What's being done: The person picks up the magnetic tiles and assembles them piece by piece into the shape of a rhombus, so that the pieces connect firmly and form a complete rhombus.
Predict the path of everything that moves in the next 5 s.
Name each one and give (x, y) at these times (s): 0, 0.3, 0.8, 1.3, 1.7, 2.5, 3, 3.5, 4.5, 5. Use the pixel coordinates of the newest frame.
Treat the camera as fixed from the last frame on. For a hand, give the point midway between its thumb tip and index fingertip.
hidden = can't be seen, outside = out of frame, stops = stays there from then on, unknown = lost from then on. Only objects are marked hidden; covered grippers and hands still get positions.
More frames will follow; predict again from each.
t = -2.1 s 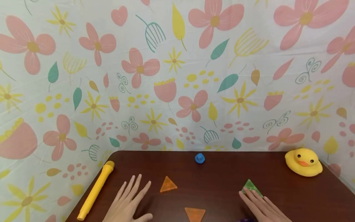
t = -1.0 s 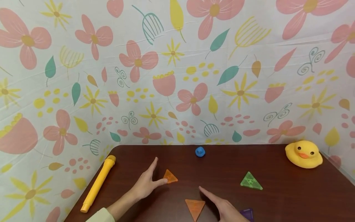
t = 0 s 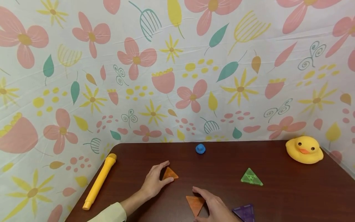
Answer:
orange triangular magnetic tile: (170, 174) (170, 174) (170, 174) (170, 174) (170, 174) (167, 175) (166, 174) (166, 174) (170, 176) (175, 180)
left hand: (177, 169) (177, 170) (177, 171) (177, 171) (177, 172) (176, 171) (175, 171) (175, 170) (175, 174) (180, 178)

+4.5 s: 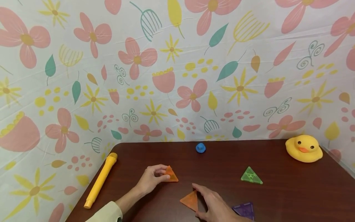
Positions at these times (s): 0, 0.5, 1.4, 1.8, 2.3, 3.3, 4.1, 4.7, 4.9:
orange triangular magnetic tile: (171, 175) (176, 178) (186, 186) (187, 187) (188, 189) stops
left hand: (176, 173) (181, 177) (190, 185) (192, 187) (194, 190) (197, 193) (197, 194) (188, 196) (184, 197)

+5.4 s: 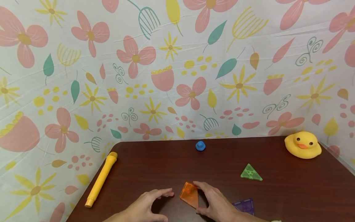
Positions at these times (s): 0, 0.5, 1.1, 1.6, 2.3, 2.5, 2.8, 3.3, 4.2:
left hand: (176, 202) (176, 216) outside outside outside outside outside outside (179, 221)

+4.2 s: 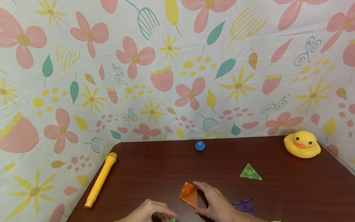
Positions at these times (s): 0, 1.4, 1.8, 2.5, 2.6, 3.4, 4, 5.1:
green triangular magnetic tile: (172, 220) (175, 216) (181, 205) (189, 201) stops
left hand: (179, 221) (178, 212) (183, 202) (193, 199) (193, 199) (193, 198) (193, 196) (193, 195)

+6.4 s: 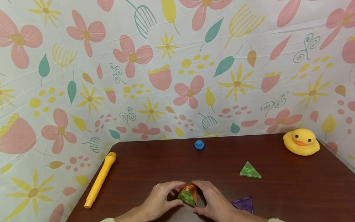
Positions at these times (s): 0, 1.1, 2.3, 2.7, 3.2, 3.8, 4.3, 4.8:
left hand: (191, 193) (189, 196) (192, 168) (212, 170) (243, 196) (249, 205) (253, 208) (256, 209)
right hand: (197, 197) (197, 196) (225, 161) (240, 160) (249, 161) (250, 164) stops

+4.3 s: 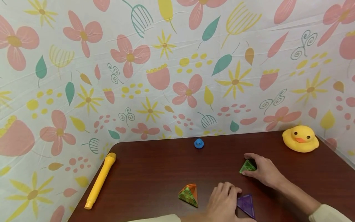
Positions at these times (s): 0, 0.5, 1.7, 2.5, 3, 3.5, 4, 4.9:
green triangular magnetic tile: (248, 167) (248, 167) (249, 168) (249, 168) (249, 170) (249, 170) (249, 170) (242, 173)
purple triangular magnetic tile: (246, 204) (247, 204) (240, 199) (237, 197) stops
left hand: (253, 206) (256, 207) (244, 199) (240, 195) (238, 194) (240, 199) (220, 194) (191, 186)
right hand: (249, 164) (250, 164) (252, 165) (252, 166) (252, 168) (252, 168) (253, 167) (247, 172)

